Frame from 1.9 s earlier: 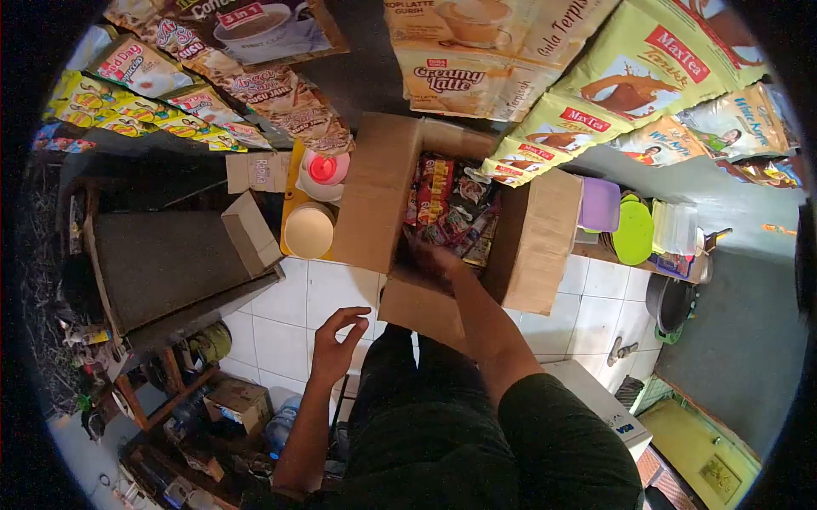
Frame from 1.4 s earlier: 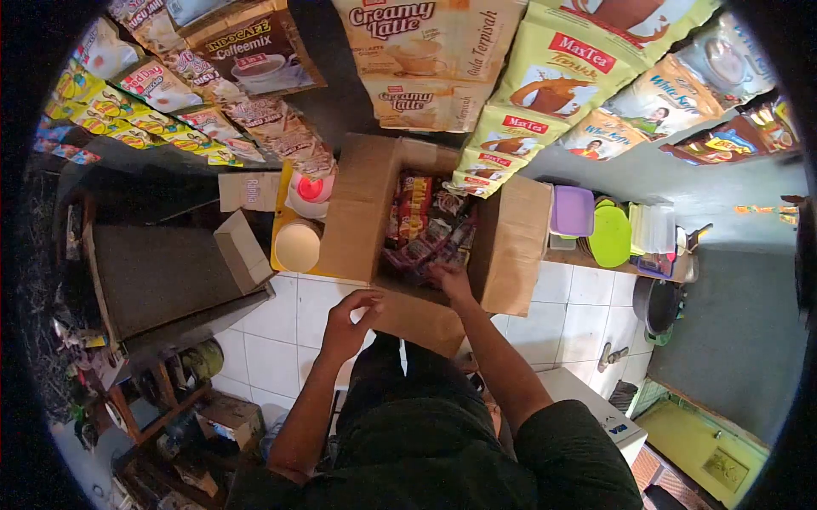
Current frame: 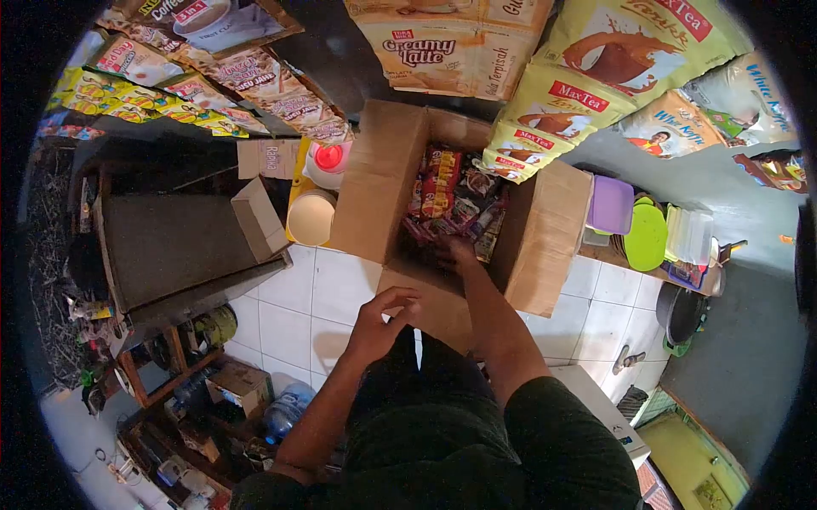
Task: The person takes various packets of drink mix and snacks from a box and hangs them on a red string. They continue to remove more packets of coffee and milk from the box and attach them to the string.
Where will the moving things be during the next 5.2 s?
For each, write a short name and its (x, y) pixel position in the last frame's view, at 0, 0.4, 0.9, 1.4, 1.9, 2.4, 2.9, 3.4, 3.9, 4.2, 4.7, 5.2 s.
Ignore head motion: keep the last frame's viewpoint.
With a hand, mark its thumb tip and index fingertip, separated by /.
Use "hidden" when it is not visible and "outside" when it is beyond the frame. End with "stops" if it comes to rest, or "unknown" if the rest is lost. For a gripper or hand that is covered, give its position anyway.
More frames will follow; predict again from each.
purple JasJus sachet strip: (438, 229) (441, 232) (399, 254) (393, 265) (387, 272) (365, 289) (374, 356) (514, 432) (630, 418) (613, 406) (610, 388) (688, 397)
short pink JasJus sachet strip: hidden hidden hidden hidden (482, 224) (463, 243) (467, 359) (545, 431) (655, 408) (668, 399) (642, 404) (704, 377)
left hand: (417, 308)/(417, 296) (410, 259)/(400, 240) (395, 263)/(394, 258) (387, 289)/(379, 293) (380, 296)/(376, 293) (351, 306)/(356, 279) (353, 376)/(375, 339) (503, 438)/(526, 413) (619, 432)/(638, 391) (607, 418)/(621, 382) (603, 394)/(622, 362) (685, 406)/(691, 381)
right hand: (440, 234)/(441, 234) (440, 259)/(438, 251) (491, 215)/(493, 213) (495, 194)/(502, 193) (476, 216)/(477, 216) (476, 261)/(479, 246) (486, 374)/(493, 359) (570, 431)/(560, 410) (665, 417)/(655, 413) (676, 413)/(663, 408) (651, 415)/(642, 413) (698, 390)/(711, 370)

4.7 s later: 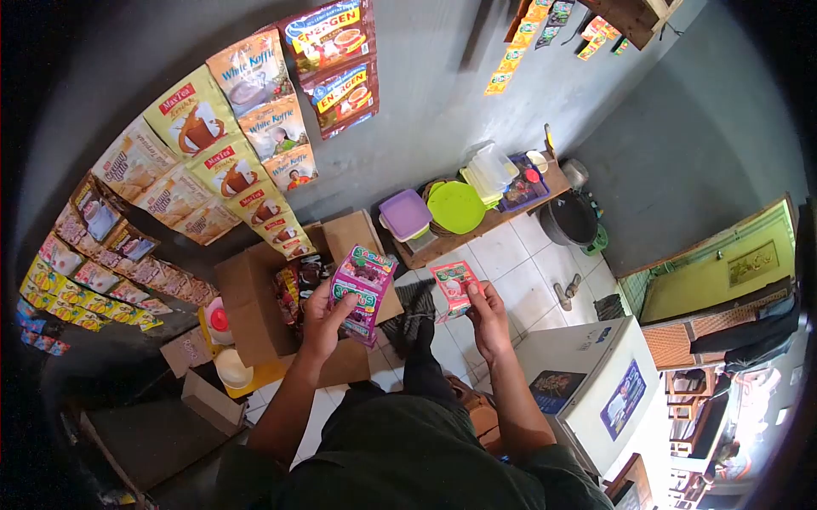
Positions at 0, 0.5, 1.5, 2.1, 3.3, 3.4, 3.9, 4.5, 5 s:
purple JasJus sachet strip: (361, 291) (408, 251) (422, 209) (470, 133) (490, 28) (493, 25) (502, 15) (517, 21) (515, 14)
short pink JasJus sachet strip: (456, 287) (484, 225) (476, 175) (509, 115) (515, 5) (517, 1) outside outside outside
left hand: (353, 295)/(355, 274) (420, 250)/(408, 237) (431, 217)/(424, 194) (492, 105)/(479, 88) (515, 12)/outside outside outside outside outside
right hand: (473, 286)/(469, 292) (491, 236)/(487, 217) (465, 195)/(465, 167) (513, 114)/(498, 108) (499, 5)/outside outside outside outside outside

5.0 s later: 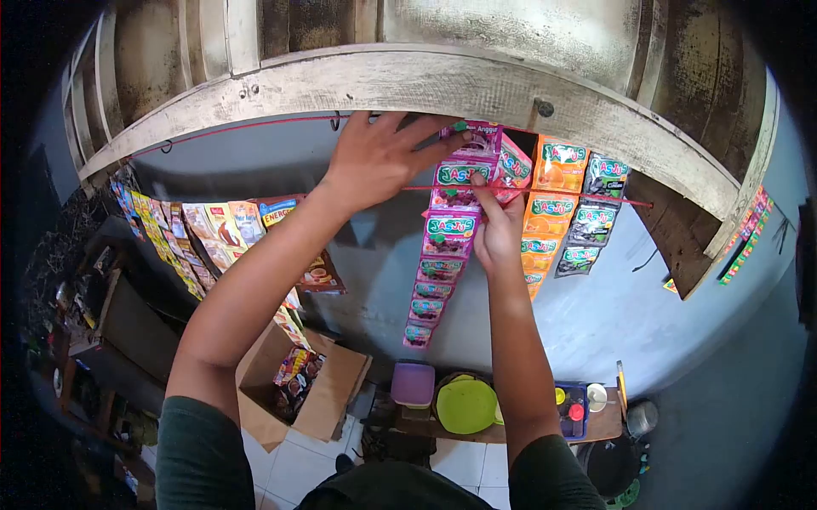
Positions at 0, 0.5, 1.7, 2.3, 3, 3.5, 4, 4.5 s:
purple JasJus sachet strip: (449, 232) (431, 230) (425, 208) (405, 233) (395, 265) stops
short pink JasJus sachet strip: (512, 168) (487, 190) (493, 214) (476, 257) (473, 185) (479, 159) (475, 169) (485, 161)
left hand: (427, 155)/(454, 136) (396, 136)/(411, 108) (398, 138)/(426, 111) (412, 139)/(424, 108) (458, 161)/(464, 128) (460, 121)/(452, 101) (463, 116)/(458, 98) (461, 125)/(453, 97)
right hand: (475, 181)/(485, 162) (456, 201)/(465, 183) (472, 215)/(482, 203) (475, 255)/(482, 242) (466, 177)/(469, 170) (500, 262)/(508, 218) (492, 167)/(510, 132) (504, 149)/(507, 120)

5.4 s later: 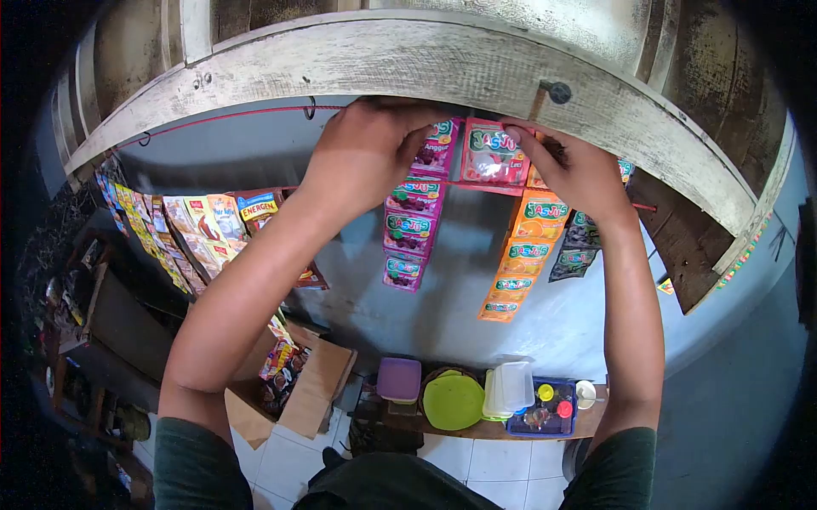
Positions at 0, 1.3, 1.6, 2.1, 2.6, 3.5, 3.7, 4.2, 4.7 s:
purple JasJus sachet strip: (414, 204) (427, 260) stops
dark brown Chocolatos sachet strip: (288, 372) (288, 372) (288, 372) (288, 372) (288, 372) (286, 378) (289, 377) (255, 370) (258, 378)
left hand: (421, 131)/(440, 114) (166, 363)/(165, 356) (159, 377)/(157, 369) (182, 372)/(183, 366) (186, 355)/(187, 349) (208, 378)/(211, 372) (209, 386)/(211, 379) (209, 365)/(213, 363) (279, 383)/(280, 380)
right hand: (520, 142)/(519, 122) (338, 400)/(338, 396) (259, 387)/(260, 385) (256, 369)/(259, 369) (250, 357)/(254, 358) (286, 371)/(297, 373) (286, 373)/(297, 377) (258, 369)/(262, 370) (260, 381)/(261, 379)

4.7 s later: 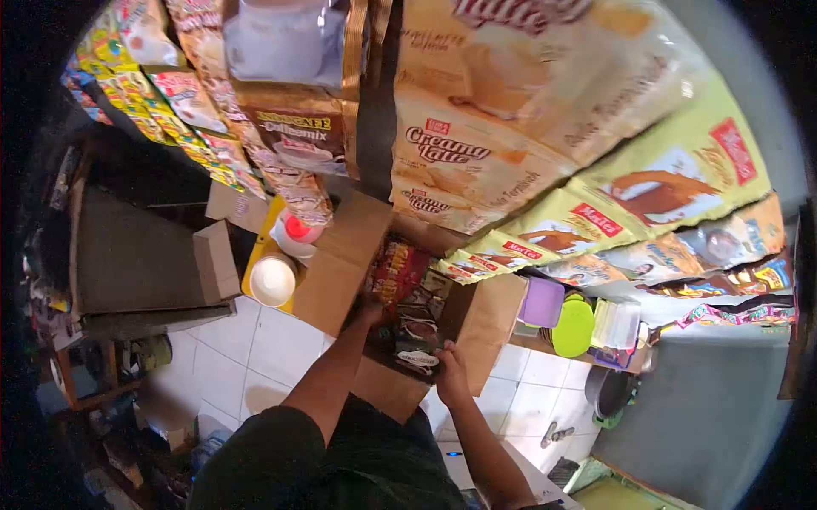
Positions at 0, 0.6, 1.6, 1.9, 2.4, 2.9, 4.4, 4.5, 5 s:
red and yellow Beng-Beng sachet strip: (397, 272) (397, 279) outside outside (575, 396) (601, 337) hidden hidden hidden
dark brown Chocolatos sachet strip: (416, 338) (417, 357) (480, 440) (485, 440) (496, 439) outside hidden hidden hidden
left hand: (383, 300)/(379, 292) (377, 299)/(370, 292) outside outside (446, 466)/(433, 437) (466, 383)/(434, 353) unknown
right hand: (437, 353)/(434, 347) (430, 357)/(427, 354) (510, 437)/(489, 416) (527, 427)/(474, 418) (635, 440)/(636, 395) outside/(717, 483) unknown

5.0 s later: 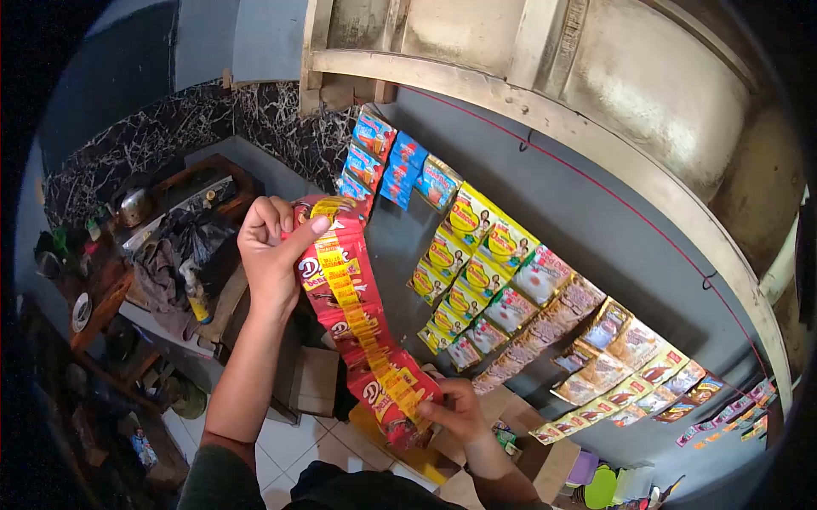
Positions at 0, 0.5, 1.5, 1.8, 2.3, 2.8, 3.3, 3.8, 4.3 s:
red and yellow Beng-Beng sachet strip: (357, 319) (351, 234) (342, 201) (345, 189) (332, 213) (330, 208) (357, 195) (389, 200) (382, 195)
dark brown Chocolatos sachet strip: hidden hidden (404, 342) (377, 318) (358, 289) (337, 256) (365, 236) (392, 213) (415, 193)
left hand: (323, 222)/(278, 233) (335, 159)/(294, 150) (311, 121)/(271, 136) (346, 159)/(296, 170) (344, 177)/(316, 176) (328, 146)/(325, 128) (378, 106)/(388, 87) (402, 87)/(409, 92) (401, 101)/(406, 101)
right hand: (414, 404)/(411, 390) (377, 337)/(375, 332) (379, 342)/(392, 327) (374, 300)/(380, 267) (340, 225)/(350, 203) (351, 168)/(356, 155) (377, 144)/(378, 140) (426, 116)/(422, 115) (451, 108)/(438, 115)

